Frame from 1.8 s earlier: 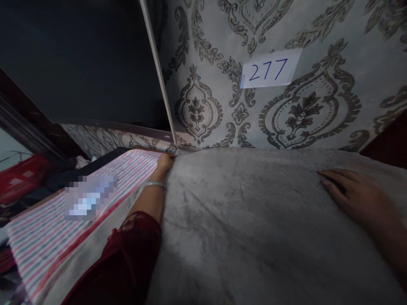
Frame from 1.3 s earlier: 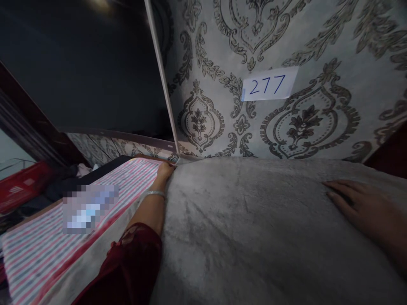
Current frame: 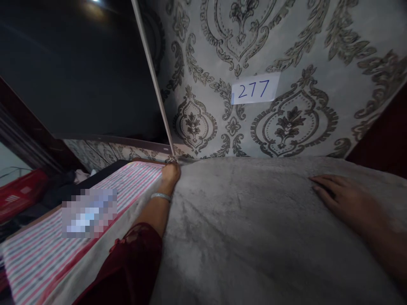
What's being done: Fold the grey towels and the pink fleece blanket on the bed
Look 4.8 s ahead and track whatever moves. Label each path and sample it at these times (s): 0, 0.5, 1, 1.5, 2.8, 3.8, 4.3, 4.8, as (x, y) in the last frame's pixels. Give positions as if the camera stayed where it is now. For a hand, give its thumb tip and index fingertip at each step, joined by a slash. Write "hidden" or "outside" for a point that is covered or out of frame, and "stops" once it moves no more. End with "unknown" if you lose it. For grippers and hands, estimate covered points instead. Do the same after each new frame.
left hand: (178, 165)/(176, 166) (178, 211)/(181, 197) (103, 249)/(116, 238) (97, 248)/(101, 243) (219, 239)/(224, 218) (225, 249)/(228, 223) (239, 286)/(248, 251) (222, 296)/(232, 259)
right hand: (313, 187)/(307, 180) (302, 214)/(295, 197) outside outside outside outside/(329, 267) unknown

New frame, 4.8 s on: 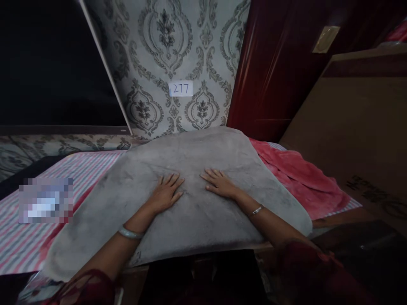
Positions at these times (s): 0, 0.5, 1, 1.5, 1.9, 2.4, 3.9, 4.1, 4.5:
left hand: (181, 192)/(184, 180) (135, 213)/(130, 199) (118, 220)/(112, 210) (154, 183)/(150, 175) (104, 184)/(104, 185) unknown
right hand: (203, 189)/(200, 177) (201, 248)/(186, 225) (171, 252)/(158, 233) (186, 196)/(182, 184) (185, 196)/(182, 184) (185, 196)/(181, 184) (240, 176)/(239, 167) (259, 167)/(259, 160) (262, 160)/(261, 162)

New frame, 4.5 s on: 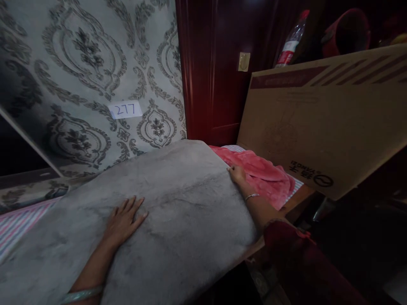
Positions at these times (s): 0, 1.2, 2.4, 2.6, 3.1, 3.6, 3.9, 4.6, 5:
left hand: (143, 214)/(141, 199) (144, 212)/(143, 198) (156, 218)/(156, 201) (156, 218)/(156, 201) (154, 219)/(155, 202) (157, 218)/(157, 202) (161, 221)/(162, 203) (162, 224)/(165, 206) (145, 259)/(148, 231)
right hand: (227, 168)/(227, 170) (228, 217)/(226, 203) (208, 188)/(214, 178) (197, 175)/(200, 165) (205, 170)/(211, 161) (225, 184)/(228, 175) (189, 191)/(186, 180) (188, 235)/(177, 221) (167, 226)/(161, 211)

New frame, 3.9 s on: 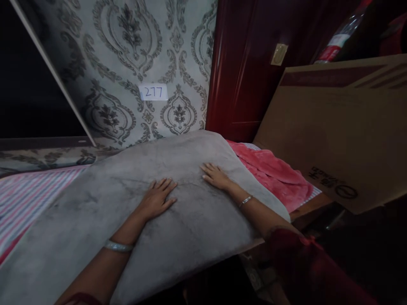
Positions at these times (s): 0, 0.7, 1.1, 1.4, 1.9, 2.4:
left hand: (176, 198)/(177, 184) (177, 201)/(180, 187) (161, 226)/(164, 205) (104, 246)/(100, 226) (75, 258)/(75, 243) (60, 268)/(65, 255)
right hand: (202, 177)/(200, 167) (201, 214)/(191, 201) (181, 204)/(175, 191) (173, 208)/(167, 195) (125, 304)/(107, 279) (109, 251)/(103, 231)

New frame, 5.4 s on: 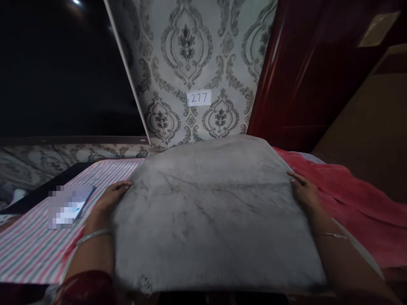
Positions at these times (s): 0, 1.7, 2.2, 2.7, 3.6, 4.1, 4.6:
grey towel: (212, 195) (212, 195) (212, 195) (204, 193) (217, 251) (237, 178) (225, 210)
right hand: (290, 180)/(288, 173) (295, 179)/(292, 173) (295, 178)/(291, 175) (280, 182)/(273, 179) (359, 155)/(350, 151) unknown

